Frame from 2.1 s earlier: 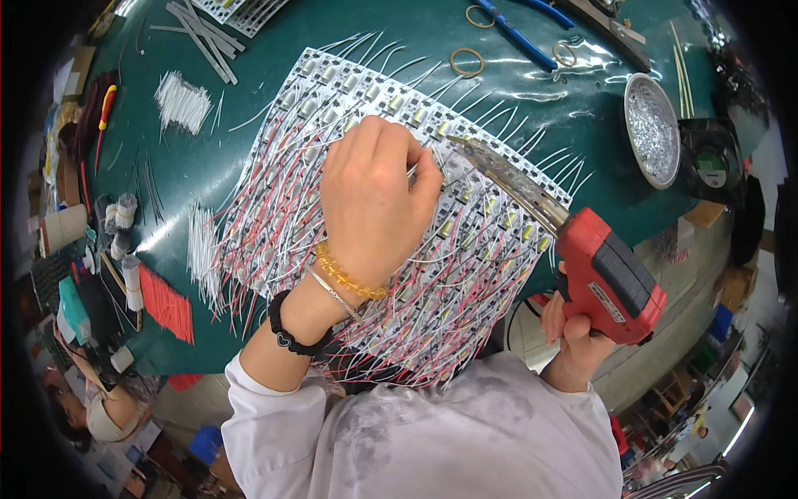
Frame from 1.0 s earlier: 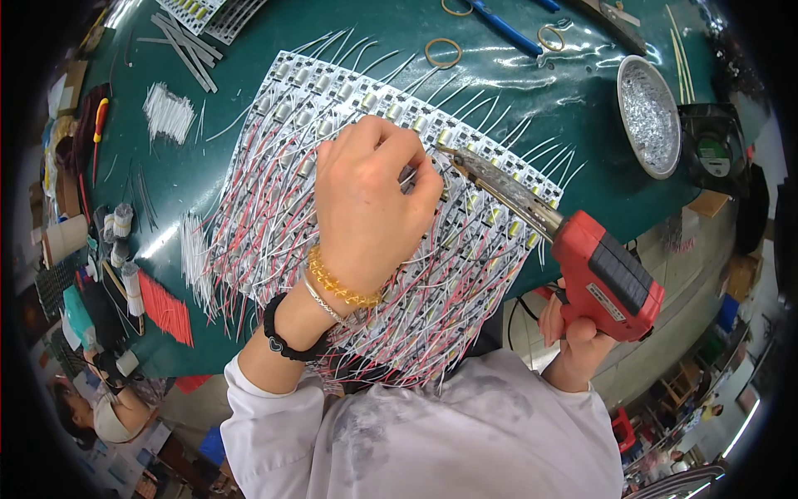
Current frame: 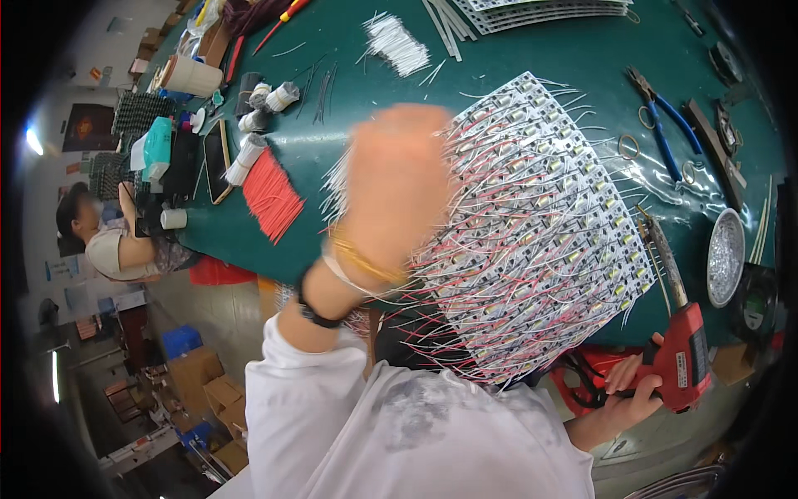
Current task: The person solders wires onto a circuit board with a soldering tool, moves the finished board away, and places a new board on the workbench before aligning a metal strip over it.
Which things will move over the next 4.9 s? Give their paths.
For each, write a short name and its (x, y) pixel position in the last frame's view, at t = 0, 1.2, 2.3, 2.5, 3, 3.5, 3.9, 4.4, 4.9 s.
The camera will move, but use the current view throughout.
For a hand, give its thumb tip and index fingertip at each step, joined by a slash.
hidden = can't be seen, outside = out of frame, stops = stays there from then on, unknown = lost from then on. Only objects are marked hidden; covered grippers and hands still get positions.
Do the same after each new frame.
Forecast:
red soldering gun: (682, 334) (672, 369) (661, 348) (660, 345) (648, 340) (719, 359) (674, 375) (657, 353) (653, 373)
small bunch of white wires: hidden (571, 233) (567, 232) (565, 232) (566, 232) (565, 232) (575, 254) stops
left hand: (429, 154)/(433, 139) (583, 228)/(574, 227) (580, 228)/(571, 227) (580, 228)/(570, 227) (581, 228)/(571, 225) (580, 231)/(570, 230) (586, 248)/(583, 247) unknown
right hand: (657, 377)/(658, 327) (648, 426)/(650, 366) (615, 390)/(634, 355) (626, 392)/(636, 351) (616, 388)/(638, 352) (695, 395)/(704, 367) (655, 433)/(655, 369) (632, 412)/(638, 365) (620, 424)/(634, 378)

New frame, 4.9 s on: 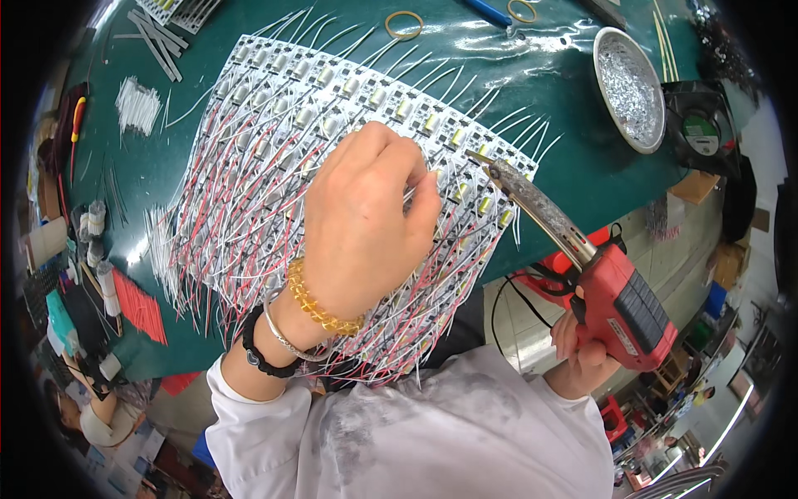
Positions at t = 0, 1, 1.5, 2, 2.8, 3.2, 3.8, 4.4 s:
red soldering gun: (606, 278) (624, 294) (603, 277) (621, 291) (618, 283) (600, 297) (652, 276) (647, 260)
left hand: (427, 176)/(412, 180) (455, 180)/(446, 184) (453, 184)/(445, 188) (452, 182)/(444, 187) (473, 195)/(470, 202) (474, 193)/(471, 199) (473, 210)/(466, 215) (156, 222)/(152, 222)
right hand: (587, 357)/(586, 289) (623, 368)/(600, 291) (584, 358)/(582, 297) (594, 369)/(591, 306) (609, 361)/(595, 301) (569, 371)/(594, 305) (640, 346)/(623, 271) (635, 323)/(618, 260)

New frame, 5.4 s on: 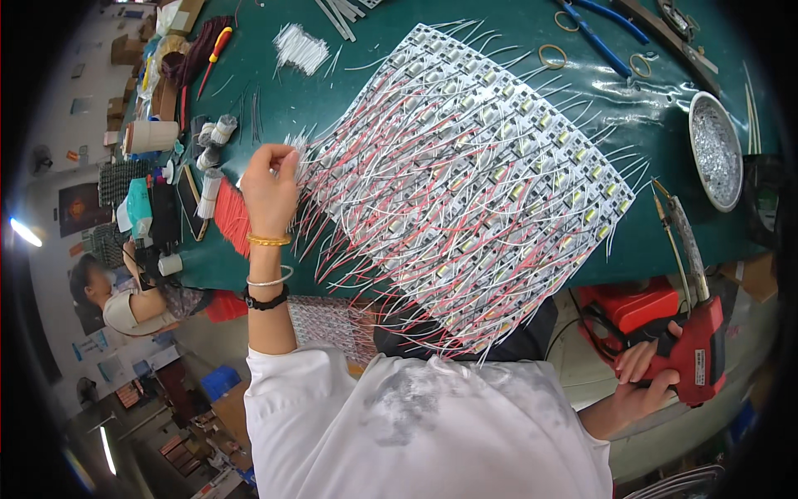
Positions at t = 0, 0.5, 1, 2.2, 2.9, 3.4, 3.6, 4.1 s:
red soldering gun: (700, 324) (699, 332) (687, 362) (670, 359) (749, 302) hidden hidden (586, 30)
small bunch of red wires: hidden hidden hidden hidden hidden (230, 197) (202, 198) (397, 43)
left hand: (294, 157)/(289, 152) (250, 122)/(251, 111) (605, 226)/(602, 226) (597, 225)/(594, 228) (269, 187)/(264, 176) (232, 198)/(228, 198) (200, 199)/(197, 205) (406, 46)/(396, 54)
right hand: (679, 383)/(675, 319) (673, 389)/(674, 323) (657, 420)/(663, 352) (637, 413)/(642, 367) (713, 328)/(725, 317) unknown

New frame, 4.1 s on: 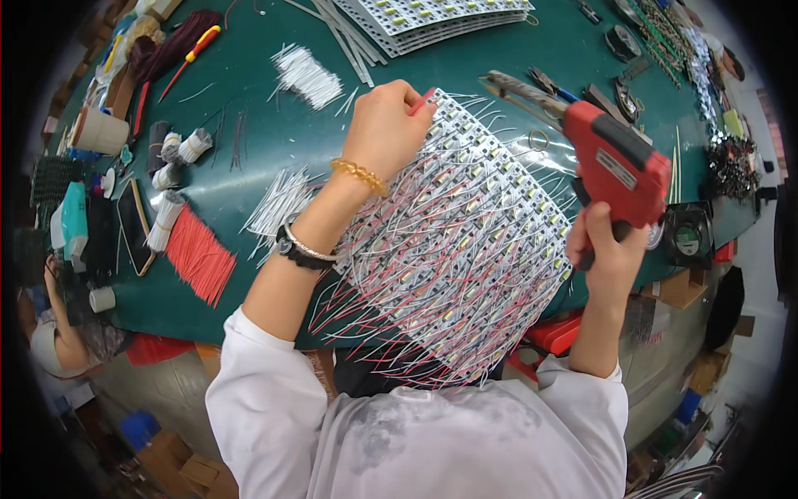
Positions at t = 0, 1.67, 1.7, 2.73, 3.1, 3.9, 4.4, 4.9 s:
red soldering gun: (598, 147) (560, 159) (561, 160) (557, 170) (557, 169) (569, 184) (571, 195) (557, 197)
small bunch of red wires: (420, 102) (407, 107) (406, 107) (419, 119) (420, 119) (419, 119) (439, 131) (438, 133)
left hand: (430, 109)/(414, 112) (421, 115)/(407, 122) (422, 113)/(406, 122) (438, 127)/(416, 132) (436, 126)/(421, 133) (433, 125)/(418, 131) (452, 138)/(433, 139) (450, 139)/(433, 141)
right hand: (596, 195)/(589, 211) (556, 205)/(553, 198) (557, 205)/(554, 199) (560, 210)/(553, 207) (560, 211)/(554, 209) (563, 232)/(566, 210) (572, 239)/(569, 217) (546, 248)/(556, 227)

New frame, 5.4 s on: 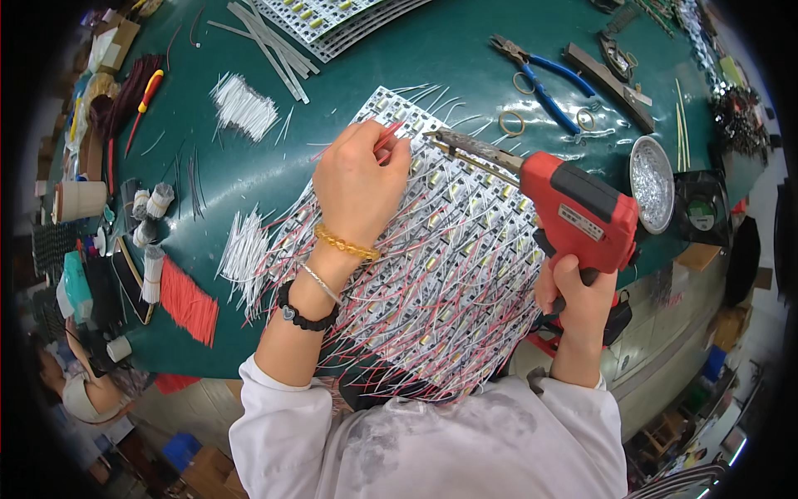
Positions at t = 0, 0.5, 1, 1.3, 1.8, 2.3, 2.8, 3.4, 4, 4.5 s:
red soldering gun: (557, 193) (543, 185) (535, 192) (547, 198) (690, 269) (610, 252) (570, 220) (573, 236) (605, 255) (582, 249)
small bunch of red wires: (387, 137) (388, 136) (389, 137) (390, 135) (364, 128) (411, 148) (408, 149) (411, 148) (411, 133) (423, 170)
left hand: (402, 142)/(383, 148) (403, 142)/(386, 147) (402, 143)/(388, 148) (404, 143)/(387, 147) (377, 128)/(365, 133) (420, 156)/(403, 159) (414, 162)/(401, 163) (417, 162)/(405, 162) (410, 145)/(402, 152) (439, 173)/(425, 179)
right hand: (553, 254)/(556, 224) (539, 246)/(545, 226) (527, 255)/(537, 226) (531, 263)/(543, 235) (671, 309)/(676, 291) (616, 322)/(602, 260) (584, 285)/(565, 247) (552, 304)/(560, 273) (605, 324)/(587, 267) (571, 320)/(574, 271)

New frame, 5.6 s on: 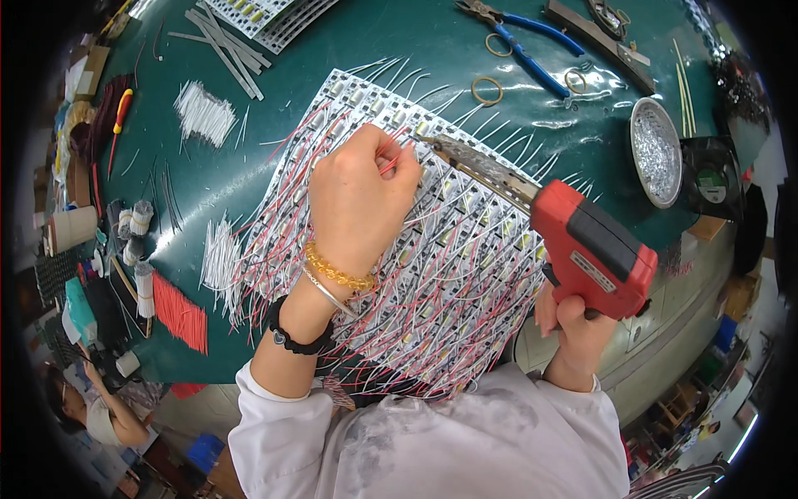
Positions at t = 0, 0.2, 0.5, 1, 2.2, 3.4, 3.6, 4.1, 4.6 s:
red soldering gun: (567, 225) (555, 220) (562, 222) (574, 234) (583, 246) (571, 250) (578, 250) (617, 270) (596, 267)
small bunch of red wires: (391, 160) (391, 161) (390, 159) (390, 156) (415, 164) (415, 166) (418, 164) (346, 134) (438, 171)
left hand: (406, 152)/(389, 161) (405, 151)/(387, 158) (406, 150)/(389, 158) (407, 150)/(389, 157) (427, 166)/(411, 177) (429, 164)/(411, 173) (429, 164)/(413, 174) (382, 146)/(367, 152) (448, 180)/(436, 187)
right hand: (547, 298)/(560, 255) (539, 292)/(553, 252) (537, 295)/(553, 255) (547, 305)/(567, 260) (575, 333)/(570, 262) (550, 315)/(561, 271) (557, 318)/(566, 268) (610, 341)/(587, 277) (598, 340)/(576, 283)

